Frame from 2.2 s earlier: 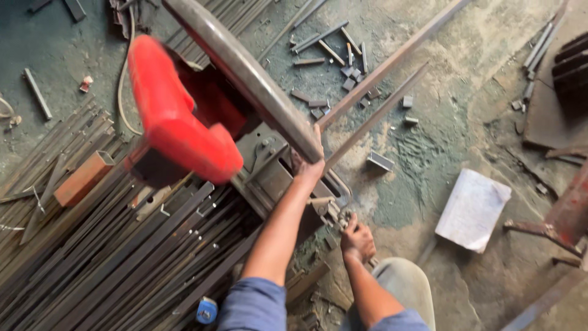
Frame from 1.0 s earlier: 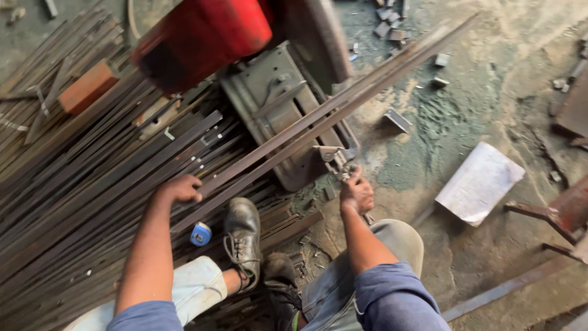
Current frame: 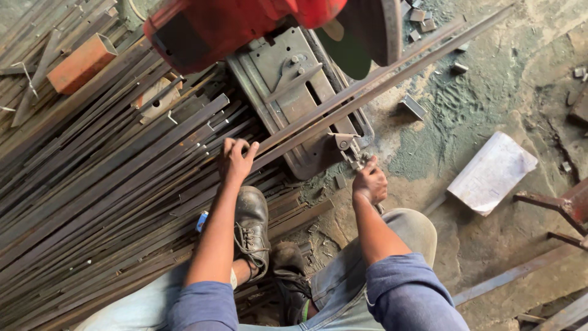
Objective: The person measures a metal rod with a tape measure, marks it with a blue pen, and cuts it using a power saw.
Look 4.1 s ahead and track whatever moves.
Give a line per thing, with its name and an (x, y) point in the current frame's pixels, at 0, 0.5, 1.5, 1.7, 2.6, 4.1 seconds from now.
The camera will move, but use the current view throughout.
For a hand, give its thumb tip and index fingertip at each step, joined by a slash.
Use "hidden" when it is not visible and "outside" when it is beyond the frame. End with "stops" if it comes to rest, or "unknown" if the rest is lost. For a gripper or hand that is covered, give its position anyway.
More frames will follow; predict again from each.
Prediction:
long steel angle bar: (326, 109) (327, 107) (425, 117) (457, 123) (281, 96) (274, 64)
left hand: (258, 146)/(246, 147) (259, 157)/(270, 135) (299, 176)/(291, 163) (304, 184)/(292, 175) (305, 106)/(291, 71) (296, 107)/(274, 85)
right hand: (374, 156)/(368, 167) (374, 154)/(367, 166) (398, 150)/(359, 128) (393, 167)/(365, 138) (255, 100)/(262, 80) (305, 143)/(308, 136)

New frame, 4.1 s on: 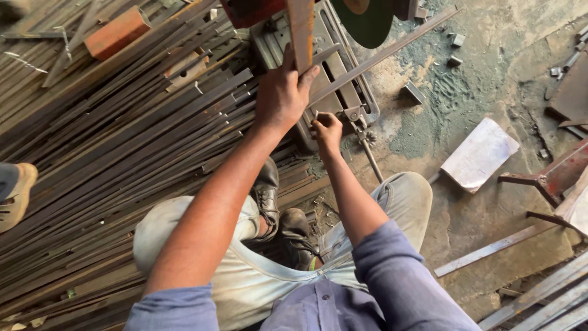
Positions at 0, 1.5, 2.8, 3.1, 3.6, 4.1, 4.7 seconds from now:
long steel angle bar: (300, 23) (293, 15) (329, 72) (199, 99) (375, 34) (357, 24) (327, 15)
small white chalk stick: (316, 116) hidden hidden (374, 93) (355, 66) (327, 28) (300, 39)
left hand: (318, 65)/(298, 45) (318, 71)/(301, 55) (287, 83)/(276, 82) (268, 92)/(265, 91) (334, 136)/(321, 75) (343, 90)/(323, 46) (331, 85)/(313, 56)
right hand: (314, 120)/(318, 113) (290, 135)/(288, 133) (372, 159)/(394, 131) (345, 127)/(364, 104) (361, 84)/(345, 83) (371, 50)/(328, 46) (333, 56)/(307, 54)

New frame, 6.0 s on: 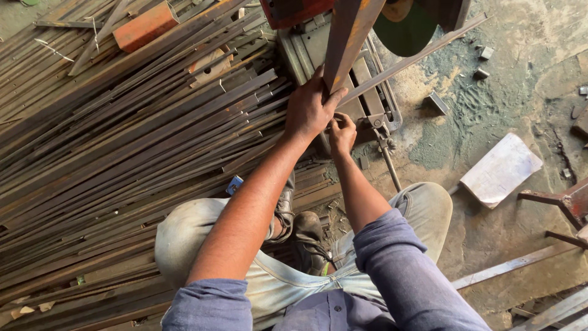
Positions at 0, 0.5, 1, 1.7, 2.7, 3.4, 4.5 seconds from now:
long steel angle bar: (349, 32) (349, 28) (343, 12) outside (344, 108) (318, 127) (320, 117)
long steel angle bar: (358, 90) (358, 90) (358, 90) (358, 90) (358, 90) (358, 90) (344, 97)
left hand: (346, 89)/(328, 59) (344, 90)/(326, 62) (346, 90)/(331, 74) (385, 55)/(388, 40) (301, 142)/(286, 137) (290, 147)/(285, 139) (303, 116)/(292, 105)
right hand: (332, 119)/(333, 114) (331, 119)/(331, 115) (306, 152)/(303, 145) (411, 196)/(404, 189) (420, 196)/(415, 186) (423, 203)/(418, 194) (406, 197)/(402, 188)

